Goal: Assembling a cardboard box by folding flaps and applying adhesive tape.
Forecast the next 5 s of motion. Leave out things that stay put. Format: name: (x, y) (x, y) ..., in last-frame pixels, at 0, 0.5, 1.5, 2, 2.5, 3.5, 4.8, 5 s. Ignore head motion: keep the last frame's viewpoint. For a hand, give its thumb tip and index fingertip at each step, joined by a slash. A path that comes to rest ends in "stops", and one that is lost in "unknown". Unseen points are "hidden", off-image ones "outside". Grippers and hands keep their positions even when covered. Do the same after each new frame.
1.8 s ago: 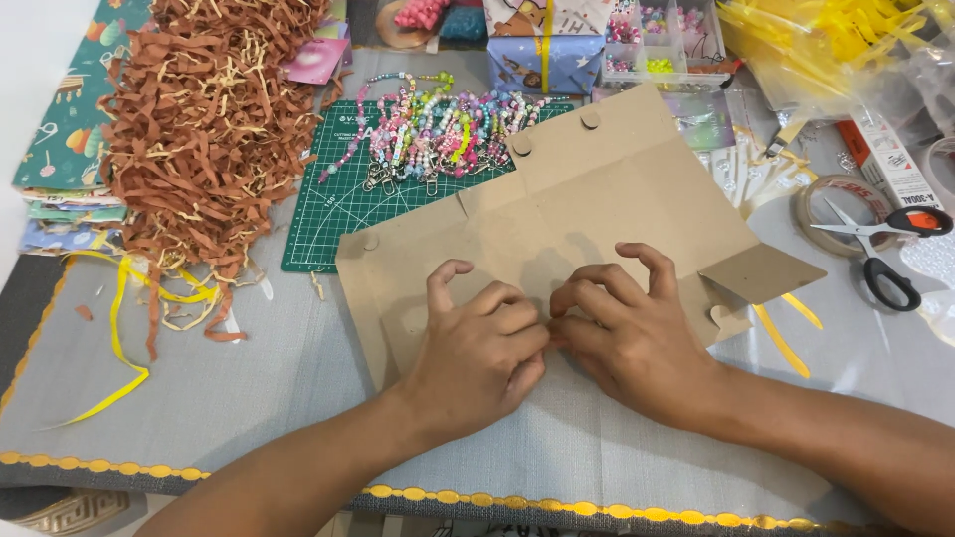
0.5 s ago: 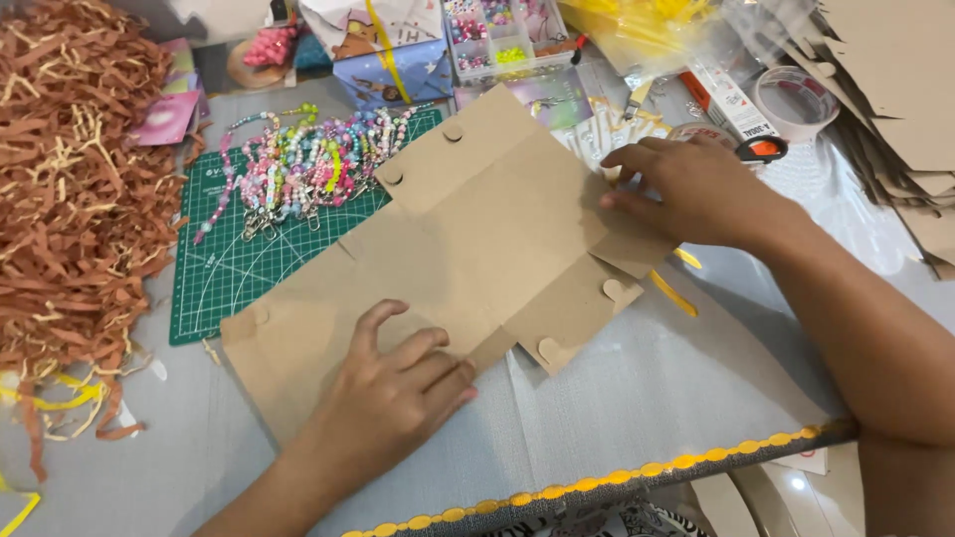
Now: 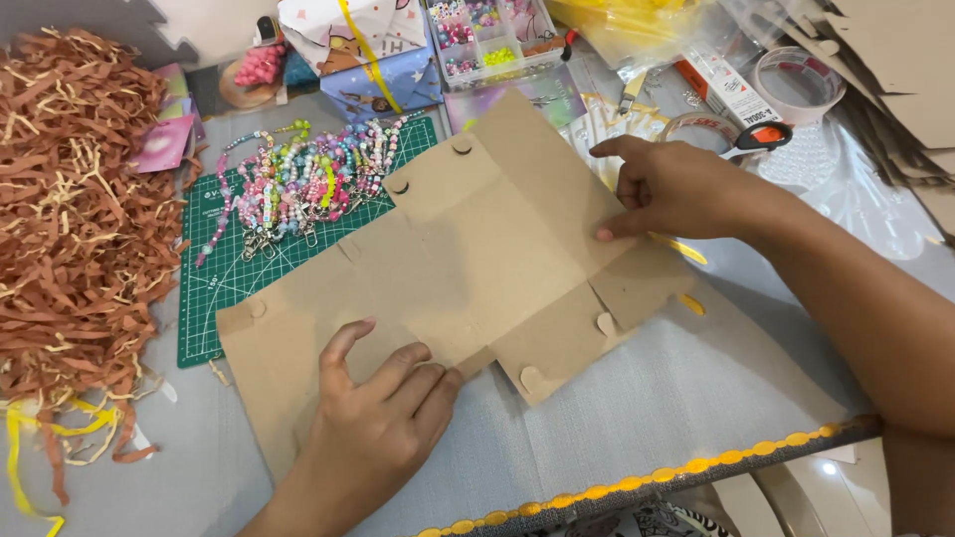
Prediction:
brown die-cut cardboard box blank: (455, 276) (497, 282) (478, 210) (453, 266) (397, 284) (412, 267) (427, 301) (427, 304)
left hand: (449, 370)/(450, 378) (478, 410)/(441, 378) (319, 285)/(279, 249) (377, 318)/(387, 312) (395, 358)/(410, 343) (461, 409)/(468, 356) (363, 412)/(386, 386) (389, 377)/(397, 369)
right hand: (602, 236)/(599, 182) (603, 202)/(605, 196) (628, 174)/(668, 93) (643, 256)/(590, 277) (548, 325)/(551, 321) (514, 306)/(501, 268) (613, 295)/(563, 310) (600, 372)/(530, 343)

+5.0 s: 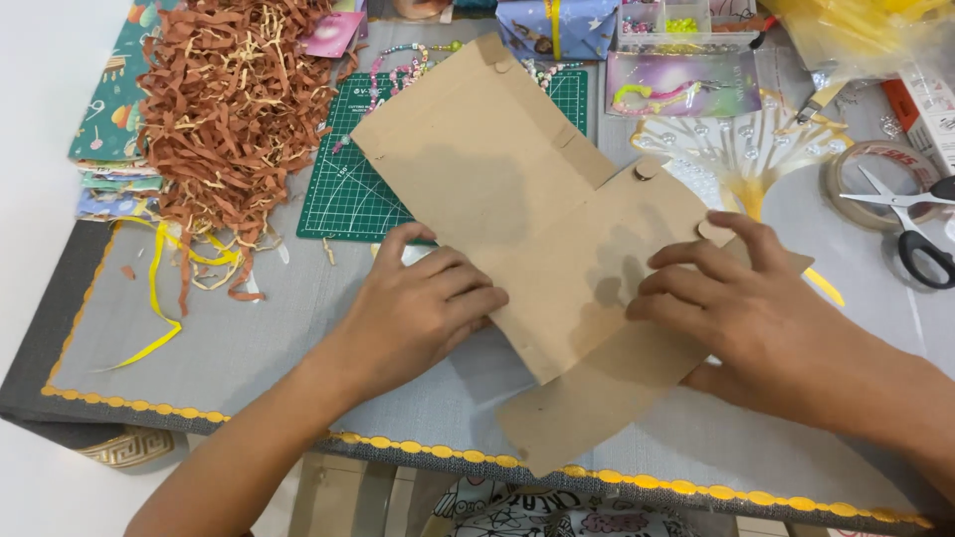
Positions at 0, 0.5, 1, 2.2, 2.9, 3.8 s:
brown die-cut cardboard box blank: (545, 246) (505, 203) (493, 204) (517, 198) (533, 187) (506, 171)
left hand: (487, 301)/(499, 296) (514, 282)/(510, 277) (554, 299)/(545, 291) (502, 262)/(505, 274) (583, 274)/(599, 271) (622, 252)/(606, 238)
right hand: (691, 370)/(635, 315) (653, 315)/(670, 313) (626, 319)/(618, 293) (612, 278)/(608, 264) (652, 270)/(615, 273) (646, 257)/(647, 248)

